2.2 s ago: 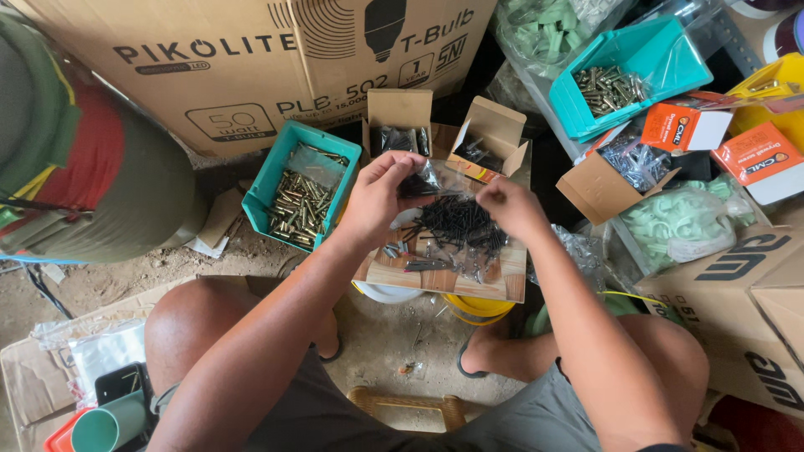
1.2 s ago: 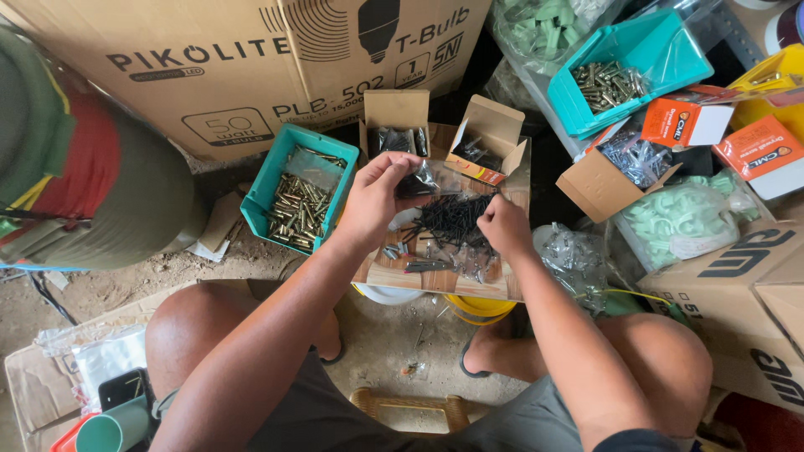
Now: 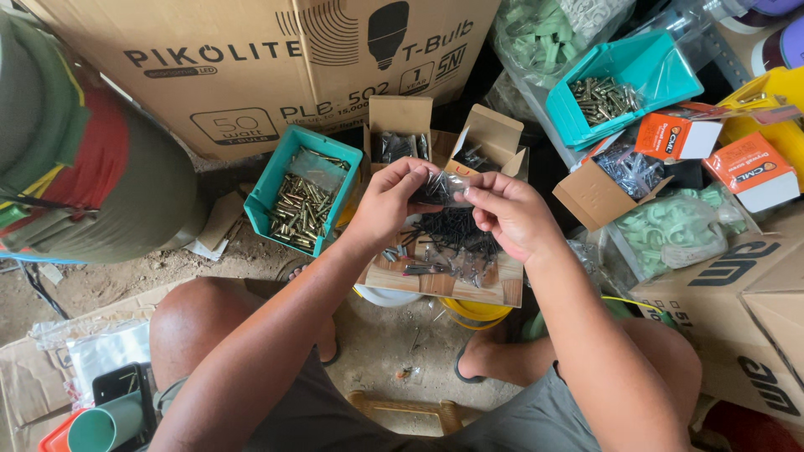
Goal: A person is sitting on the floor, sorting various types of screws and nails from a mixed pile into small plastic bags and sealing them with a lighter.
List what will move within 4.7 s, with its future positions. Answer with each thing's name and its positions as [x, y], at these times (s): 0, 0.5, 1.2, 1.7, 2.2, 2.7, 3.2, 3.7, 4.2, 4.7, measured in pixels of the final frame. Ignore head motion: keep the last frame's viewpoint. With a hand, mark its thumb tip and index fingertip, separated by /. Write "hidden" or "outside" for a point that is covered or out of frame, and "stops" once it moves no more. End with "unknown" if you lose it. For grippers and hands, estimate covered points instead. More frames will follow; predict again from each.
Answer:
clear plastic bag of black screws: [438, 188] [445, 201] [430, 188] [422, 189] [419, 181] [417, 178] [435, 188] [437, 197] [444, 201] [460, 217]
left hand: [422, 168]/[436, 172] [433, 180]/[445, 184] [410, 166]/[425, 166] [402, 165]/[418, 168] [401, 159]/[415, 160] [397, 159]/[413, 158] [413, 167]/[430, 167] [423, 174]/[438, 176] [428, 182]/[441, 181] [459, 246]/[458, 221]
right hand: [466, 193]/[466, 185] [453, 199]/[457, 181] [471, 229]/[470, 226] [463, 237]/[467, 236] [480, 178]/[478, 170] [503, 172]/[501, 167] [468, 183]/[468, 182] [456, 200]/[461, 193] [459, 199]/[460, 192] [472, 198]/[465, 193]

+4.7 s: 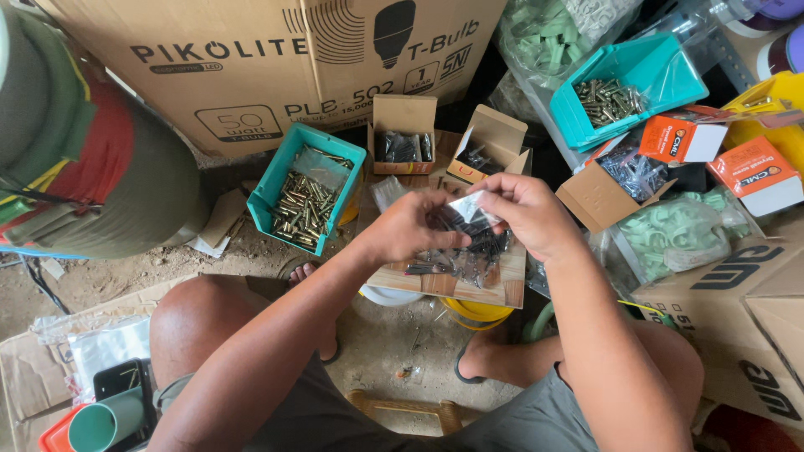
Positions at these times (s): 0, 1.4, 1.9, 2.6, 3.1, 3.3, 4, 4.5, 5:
clear plastic bag of black screws: [465, 216] [465, 207] [462, 201] [461, 203] [461, 196] [457, 210] [463, 215] stops
left hand: [463, 245]/[463, 221] [470, 204]/[460, 181] [477, 206]/[466, 178] [469, 208]/[465, 181] [466, 202]/[460, 189] [460, 185]/[460, 181] [456, 186]/[453, 180] [446, 183]/[451, 178] [450, 185]/[451, 170]
right hand: [477, 198]/[470, 192] [473, 194]/[474, 184] [471, 193]/[466, 179] [474, 192]/[471, 184] [474, 192]/[472, 184] [468, 199]/[470, 191] [480, 186]/[480, 183] [492, 190]/[483, 187] [487, 191]/[480, 179]

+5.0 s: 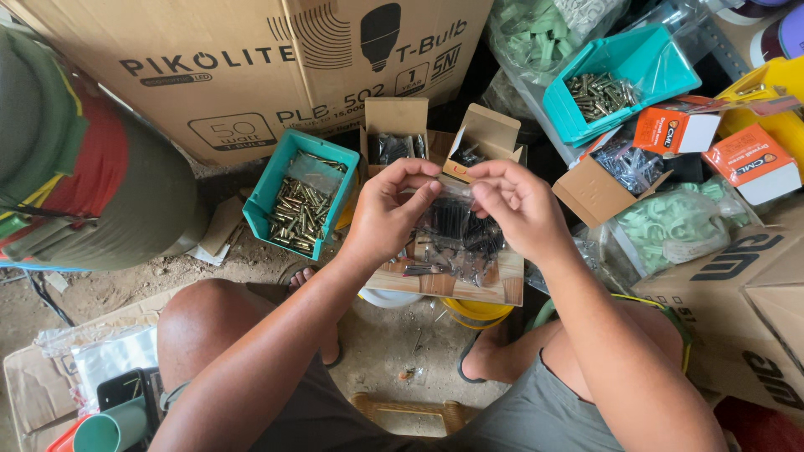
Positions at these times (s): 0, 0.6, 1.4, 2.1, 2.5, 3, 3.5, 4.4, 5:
clear plastic bag of black screws: [452, 213] [455, 220] [456, 223] [455, 225] [457, 227] [451, 229] [443, 231] [408, 229] [404, 229]
small pink and metal stapler: [426, 270] [426, 270] [426, 270] [426, 270] [426, 270] [426, 270] [426, 270] [415, 269] [439, 200]
left hand: [439, 186]/[439, 171] [440, 195]/[444, 190] [440, 201]/[447, 195] [434, 212]/[448, 205] [450, 211]/[452, 193] [437, 201]/[440, 204] [432, 209]/[436, 208] [402, 208]/[404, 206] [401, 210]/[402, 206]
right hand: [476, 190]/[469, 178] [471, 200]/[466, 193] [484, 201]/[472, 199] [475, 209]/[467, 204] [472, 208]/[466, 204] [472, 210]/[463, 204] [472, 216]/[460, 206] [422, 280]/[413, 256] [446, 217]/[440, 197]

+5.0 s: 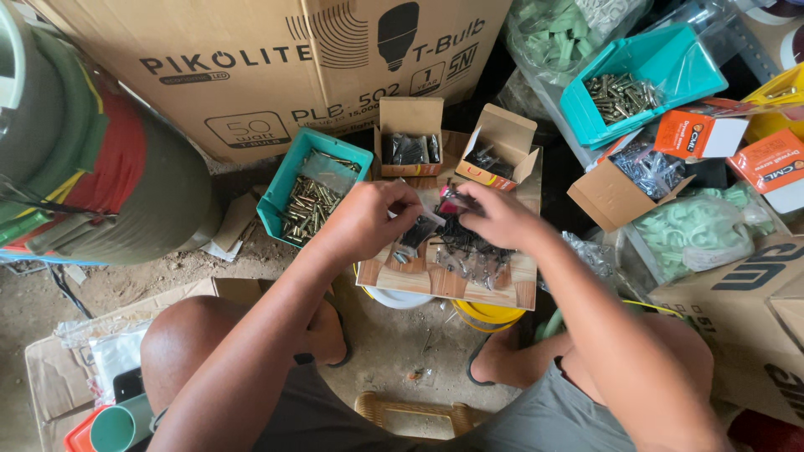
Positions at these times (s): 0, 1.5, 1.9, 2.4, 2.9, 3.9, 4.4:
clear plastic bag of black screws: [420, 231] [433, 235] [435, 238] [444, 233] [432, 229] [433, 222] [437, 225]
small pink and metal stapler: [455, 202] [472, 224] [464, 209] [471, 198] [460, 204] [469, 217] [463, 229]
left hand: [417, 212]/[418, 208] [432, 221]/[432, 217] [435, 212]/[438, 220] [441, 213]/[441, 213] [438, 209]/[441, 209] [436, 202]/[440, 198] [450, 214]/[455, 212]
right hand: [461, 219]/[456, 198] [458, 242]/[459, 213] [454, 229]/[473, 236] [457, 211]/[487, 226] [440, 223]/[468, 231] [455, 223]/[454, 205] [448, 239]/[454, 219]

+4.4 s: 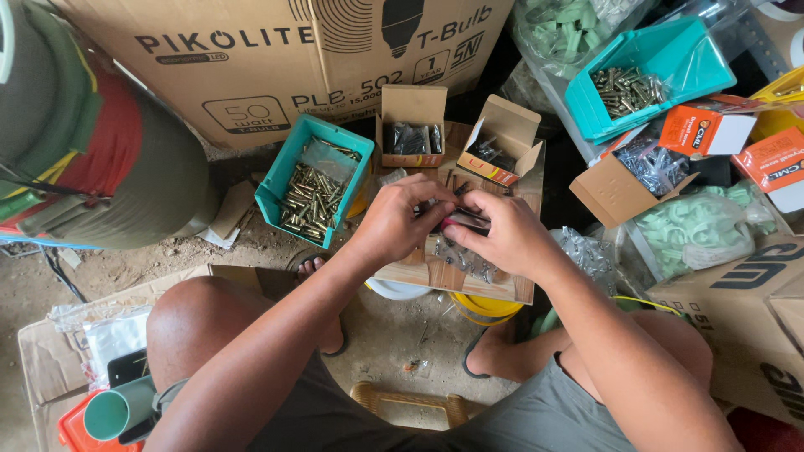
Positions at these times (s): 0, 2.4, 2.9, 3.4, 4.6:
small pink and metal stapler: [465, 221] hidden [439, 275] [439, 275] hidden
right hand: [449, 230]/[456, 210] [478, 194]/[481, 210] [427, 281]/[438, 260] [433, 274]/[440, 253] [404, 228]/[409, 219]

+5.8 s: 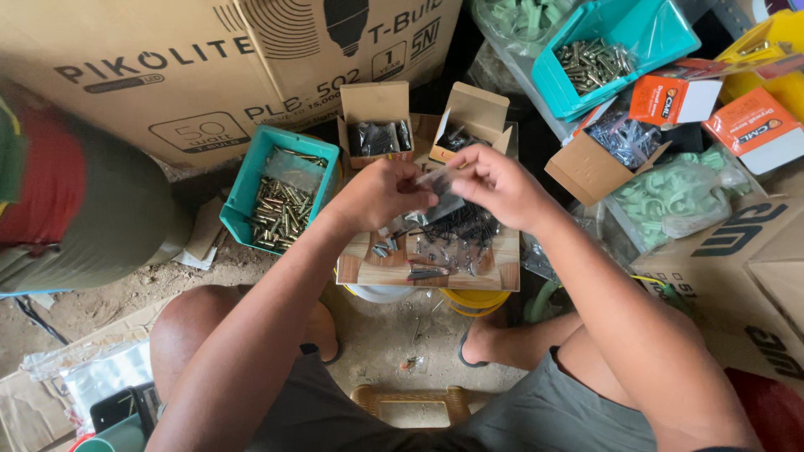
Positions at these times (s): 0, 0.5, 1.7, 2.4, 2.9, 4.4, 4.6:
small clear plastic bag: [438, 192] [422, 180] [439, 182] [455, 194] [451, 181] [442, 187] [446, 190]
pinch of black screws: hidden hidden [476, 161] [466, 186] [466, 188] [451, 203] [456, 203]
left hand: [427, 199]/[424, 198] [422, 175]/[421, 184] [434, 187]/[432, 185] [447, 200]/[444, 194] [450, 193]/[450, 188] [447, 186]/[448, 183] [451, 193]/[452, 186]
right hand: [456, 183]/[451, 164] [461, 208]/[466, 206] [493, 165]/[487, 155] [487, 179]/[481, 174] [478, 183]/[475, 177] [464, 204]/[466, 178] [462, 210]/[463, 198]

